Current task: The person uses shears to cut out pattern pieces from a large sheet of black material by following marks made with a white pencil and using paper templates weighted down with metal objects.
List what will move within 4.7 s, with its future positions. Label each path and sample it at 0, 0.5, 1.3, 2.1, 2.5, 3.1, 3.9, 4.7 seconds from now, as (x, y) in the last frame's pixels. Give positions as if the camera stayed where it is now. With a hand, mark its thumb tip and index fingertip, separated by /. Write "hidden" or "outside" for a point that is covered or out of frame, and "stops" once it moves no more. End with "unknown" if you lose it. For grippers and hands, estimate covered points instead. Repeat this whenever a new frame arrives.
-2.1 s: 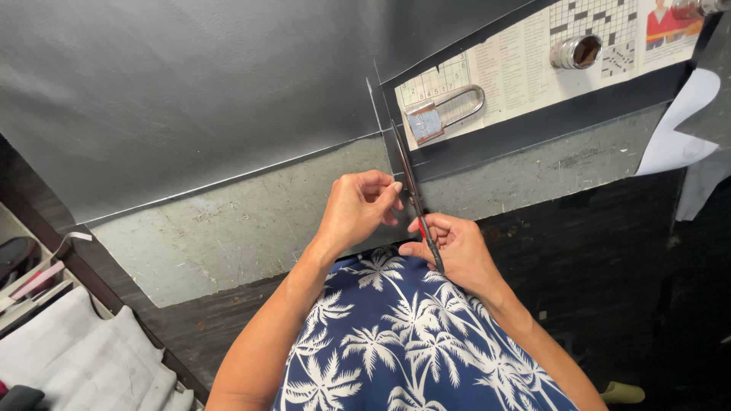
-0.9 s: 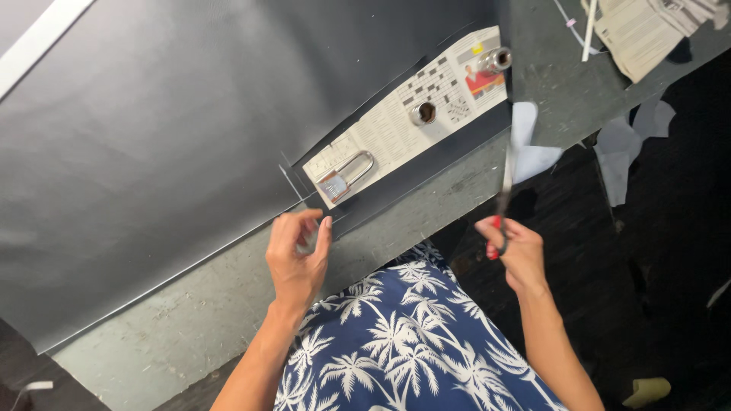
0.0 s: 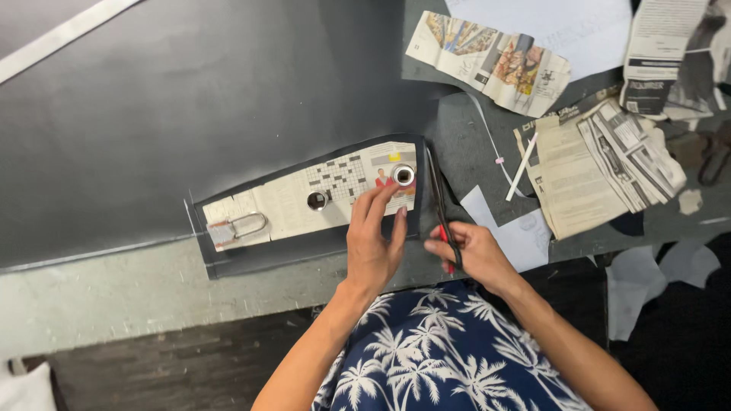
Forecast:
red and black shears: (442, 215) (497, 200) (459, 169) (501, 140) (546, 137) (583, 99) (599, 115) (599, 115)
silver padlock: (235, 229) (235, 229) (235, 229) (235, 229) (235, 229) (251, 221) (423, 235) (452, 216)
metal socket: (318, 201) (318, 201) (318, 201) (318, 201) (318, 201) (318, 201) (318, 201) (447, 147)
metal socket: (403, 176) (403, 176) (403, 176) (403, 176) (403, 176) (403, 176) (403, 176) (519, 179)
white pencil: (522, 167) (522, 167) (522, 167) (522, 167) (522, 167) (522, 167) (464, 160) (522, 181)
black and white offcut scrap: (512, 232) (512, 232) (509, 191) (464, 226) (288, 378) hidden hidden hidden
left hand: (402, 211)/(395, 183) (461, 205)/(446, 185) (509, 213)/(501, 187) (434, 266)/(443, 267) (248, 388)/(240, 395) (267, 230)/(239, 208) (429, 252)/(421, 225) (464, 163)/(470, 141)
right hand: (429, 246)/(429, 241) (502, 239)/(492, 235) (458, 179)/(444, 204) (500, 187)/(505, 163) (554, 178)/(563, 135) (603, 132)/(616, 90) (462, 181)/(449, 151) (526, 192)/(526, 169)

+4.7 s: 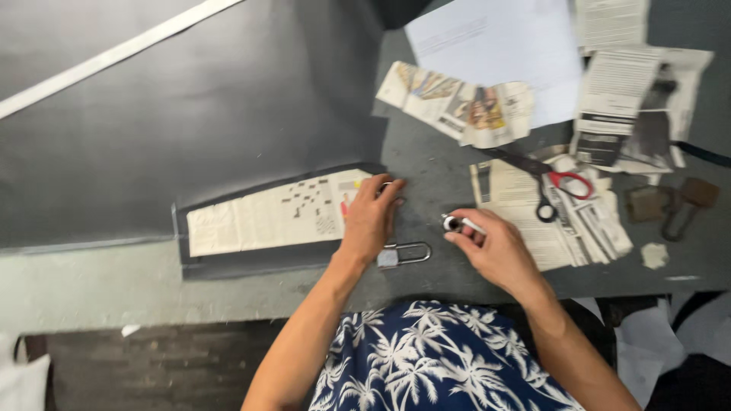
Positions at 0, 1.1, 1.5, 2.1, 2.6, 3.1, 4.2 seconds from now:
metal socket: (386, 187) (419, 187) stops
long newspaper template with crossword: (278, 216) (234, 234) (235, 232) (241, 236) (245, 237) (248, 239) (230, 218)
white pencil: (471, 226) (315, 222) (329, 210) (335, 228) (315, 225) (302, 256) (306, 276)
left hand: (397, 204)/(400, 184) (352, 221)/(333, 181) (355, 224)/(347, 170) (356, 225)/(351, 172) (359, 223)/(352, 170) (364, 224)/(353, 167) (321, 229)/(285, 186)
right hand: (451, 237)/(455, 215) (368, 202)/(363, 190) (376, 202)/(377, 206) (376, 206)/(374, 201) (368, 199)/(367, 192) (364, 223)/(367, 218) (375, 251)/(367, 235)

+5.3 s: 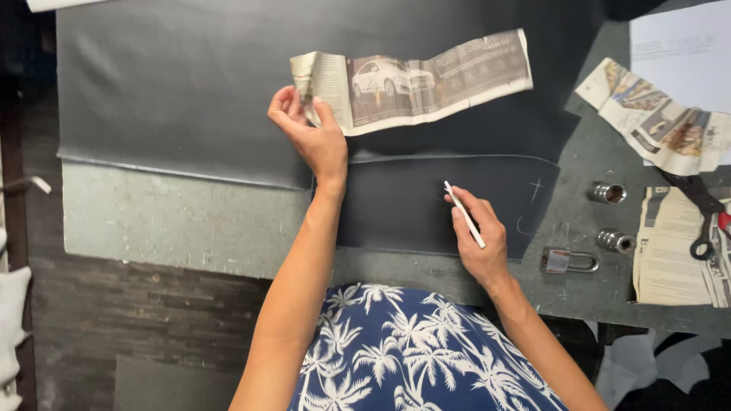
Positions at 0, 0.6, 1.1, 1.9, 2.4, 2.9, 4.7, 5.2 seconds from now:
long newspaper template with crossword: (411, 87) (393, 82) (393, 82) (393, 82) (393, 82) (393, 82) hidden hidden
black pattern piece with white backing: (428, 203) (428, 203) (428, 203) (428, 203) (428, 203) (428, 203) (538, 174) (695, 91)
white pencil: (465, 215) (432, 220) (450, 220) (457, 245) (481, 244) (584, 253) hidden hidden
left hand: (316, 98)/(286, 88) (397, 225)/(396, 179) (394, 227)/(393, 175) (394, 224)/(395, 170) (394, 220)/(395, 166) (431, 102)/(409, 101) (685, 188)/(662, 152) outside
right hand: (456, 210)/(453, 188) (420, 213)/(415, 196) (439, 210)/(434, 196) (447, 236)/(443, 222) (467, 237)/(464, 224) (577, 241)/(583, 225) unknown

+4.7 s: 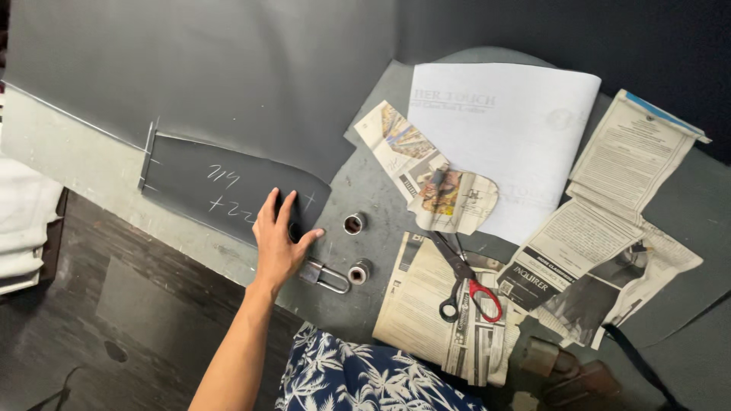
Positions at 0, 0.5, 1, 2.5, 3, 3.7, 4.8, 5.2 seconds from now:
silver padlock: (323, 275) (323, 275) (323, 275) (267, 196) (227, 77) (192, 82) (192, 82) (289, 94)
metal socket: (355, 224) (355, 224) (355, 224) (355, 224) (355, 224) (383, 232) outside outside
metal socket: (360, 272) (360, 272) (360, 272) (360, 272) (360, 272) (382, 273) (244, 58) (256, 61)
black pattern piece with white backing: (234, 188) (185, 140) (239, 74) (273, 58) (273, 55) (290, 60) stops
white pencil: hidden hidden hidden (335, 211) (322, 89) (401, 286) (460, 100) (510, 116)
left hand: (318, 231)/(292, 194) (111, 121)/(112, 135) (122, 39)/(105, 16) (160, 33)/(145, 17) (154, 28)/(144, 11) (325, 230)/(341, 214) (181, 45)/(155, 3) (308, 88)/(308, 61)

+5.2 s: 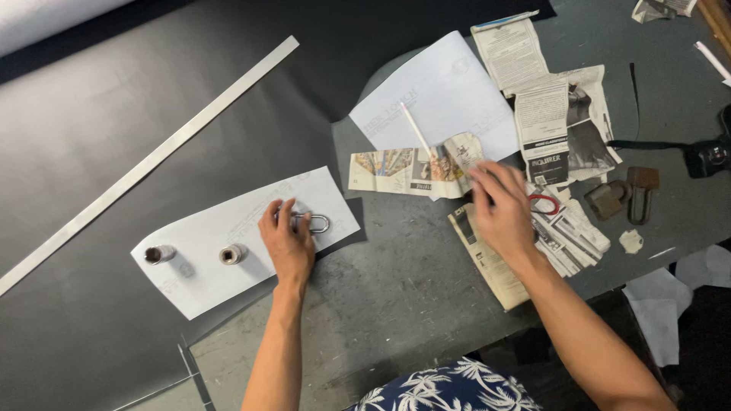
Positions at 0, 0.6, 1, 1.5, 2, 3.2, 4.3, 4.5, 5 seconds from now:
red and black shears: (537, 203) (519, 194) (515, 201) (512, 204) (504, 237) (340, 260) (431, 282) (432, 283) (436, 288)
silver padlock: (308, 223) (306, 212) (294, 224) (278, 240) (261, 257) stops
black pattern piece with white backing: (246, 237) (246, 237) (249, 243) (243, 245) (248, 241) (252, 246) (243, 270) stops
left hand: (306, 217)/(293, 201) (301, 214)/(312, 185) (353, 216)/(321, 177) (339, 210)/(309, 177) (163, 298)/(126, 308) (189, 309)/(152, 310) (308, 231)/(292, 217) (346, 221)/(325, 201) (353, 224)/(329, 202)
right hand: (476, 186)/(471, 170) (530, 214)/(518, 190) (532, 216)/(525, 191) (528, 233)/(521, 200) (496, 277)/(479, 245) (354, 277)/(329, 251) (405, 331)/(405, 313) (399, 327)/(403, 313) (399, 333)/(406, 317)

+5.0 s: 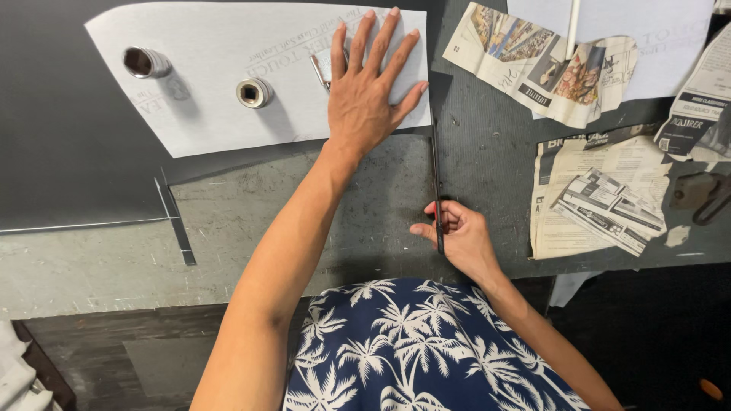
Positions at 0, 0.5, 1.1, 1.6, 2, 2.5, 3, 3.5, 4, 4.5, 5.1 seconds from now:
red and black shears: (436, 188) (433, 179) (432, 152) (425, 139) (423, 135) (424, 125) (424, 112) (425, 100) (429, 80) (446, 123) (483, 127)
silver padlock: (321, 73) (321, 73) (321, 73) (321, 73) (321, 73) (321, 73) (321, 73) (321, 73) (321, 73) (321, 73) outside
left hand: (425, 82)/(415, 31) (416, 79)/(411, 33) (400, 69)/(408, 25) (385, 67)/(398, 22) (373, 60)/(395, 17) (376, 55)/(396, 12) (371, 62)/(394, 7) (375, 59)/(397, 2) (401, 28)/outside (400, 8)/outside (365, 34)/outside
right hand: (414, 230)/(424, 216) (410, 221)/(422, 209) (409, 196)/(420, 184) (402, 179)/(414, 168) (398, 177)/(410, 167) (398, 164)/(410, 155) (397, 151)/(409, 145) (397, 146)/(411, 141) (402, 139)/(416, 136) (430, 179)/(436, 172) (500, 183)/(493, 169)

